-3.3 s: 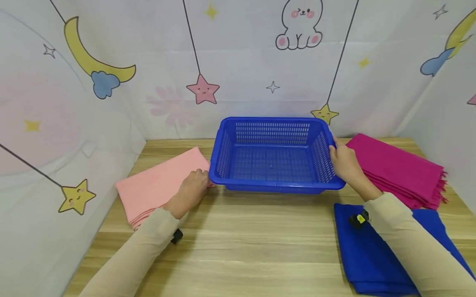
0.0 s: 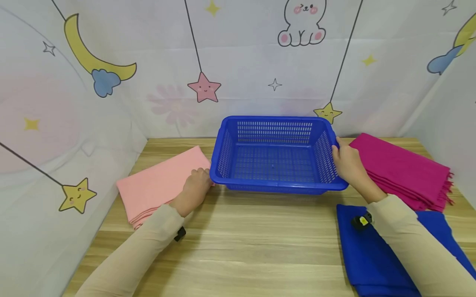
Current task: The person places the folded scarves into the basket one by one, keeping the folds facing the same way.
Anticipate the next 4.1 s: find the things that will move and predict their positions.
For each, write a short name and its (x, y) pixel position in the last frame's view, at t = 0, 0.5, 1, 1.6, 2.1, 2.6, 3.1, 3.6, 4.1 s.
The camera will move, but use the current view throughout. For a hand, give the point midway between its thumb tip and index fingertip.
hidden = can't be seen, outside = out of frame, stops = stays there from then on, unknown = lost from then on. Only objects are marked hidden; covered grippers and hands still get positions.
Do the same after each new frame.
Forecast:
light pink folded scarf: (166, 185) (166, 186) (166, 188) (166, 190) (166, 192) stops
left hand: (207, 181) (203, 181) (198, 184) (195, 191) (195, 195) (195, 197) stops

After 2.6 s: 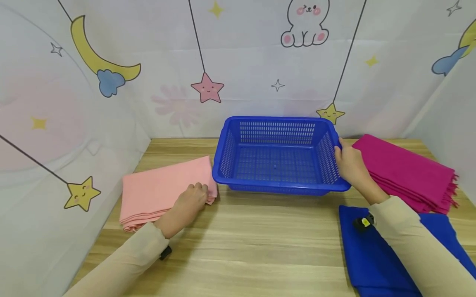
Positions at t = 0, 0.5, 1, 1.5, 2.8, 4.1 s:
light pink folded scarf: (169, 191) (169, 192) (169, 193) (170, 193) (173, 201) (178, 210)
left hand: (197, 196) (196, 196) (196, 197) (196, 199) (196, 212) (202, 224)

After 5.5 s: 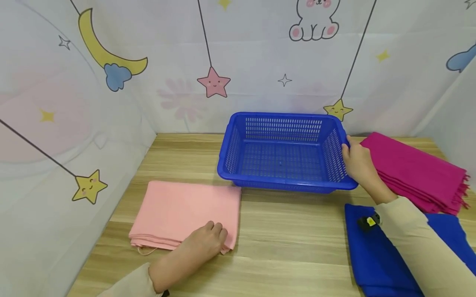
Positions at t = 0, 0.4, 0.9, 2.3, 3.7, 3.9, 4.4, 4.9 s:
light pink folded scarf: (187, 215) (193, 217) (199, 219) (213, 222) (235, 225) (237, 226) (243, 227) (249, 230)
left hand: (212, 234) (220, 236) (230, 237) (249, 240) (269, 248) (271, 248) (278, 250) (284, 253)

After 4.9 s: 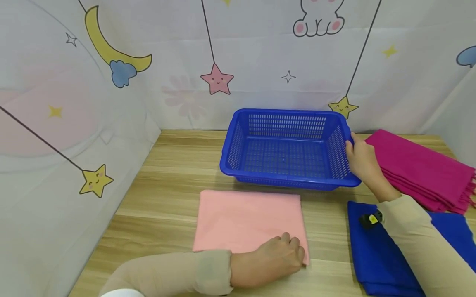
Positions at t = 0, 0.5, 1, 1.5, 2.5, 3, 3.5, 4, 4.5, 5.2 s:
light pink folded scarf: (251, 226) (256, 228) (260, 230) stops
left hand: (285, 249) (292, 252) (297, 257) (299, 265) (293, 264) (282, 247) (267, 236) (251, 218) (230, 204) (210, 197)
right hand: (344, 136) (344, 136) (344, 136) (344, 136) (352, 148) (351, 161) (351, 173) (344, 190) (323, 205) (305, 215)

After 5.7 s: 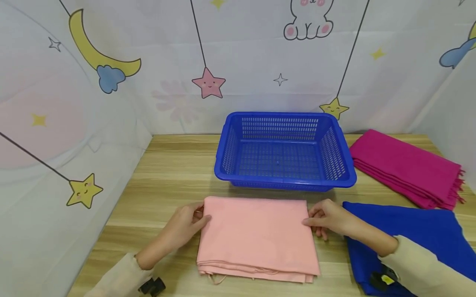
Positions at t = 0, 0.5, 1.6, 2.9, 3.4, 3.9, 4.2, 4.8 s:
light pink folded scarf: (257, 236) (257, 236) (257, 235) (259, 240) (260, 237) (262, 238) (265, 237) (269, 231)
left hand: (206, 208) (205, 210) (209, 216) (211, 222) (210, 218) (209, 217) (209, 214) (209, 206)
right hand: (300, 223) (299, 224) (294, 229) (298, 229) (303, 228) (307, 228) (311, 226) (322, 219)

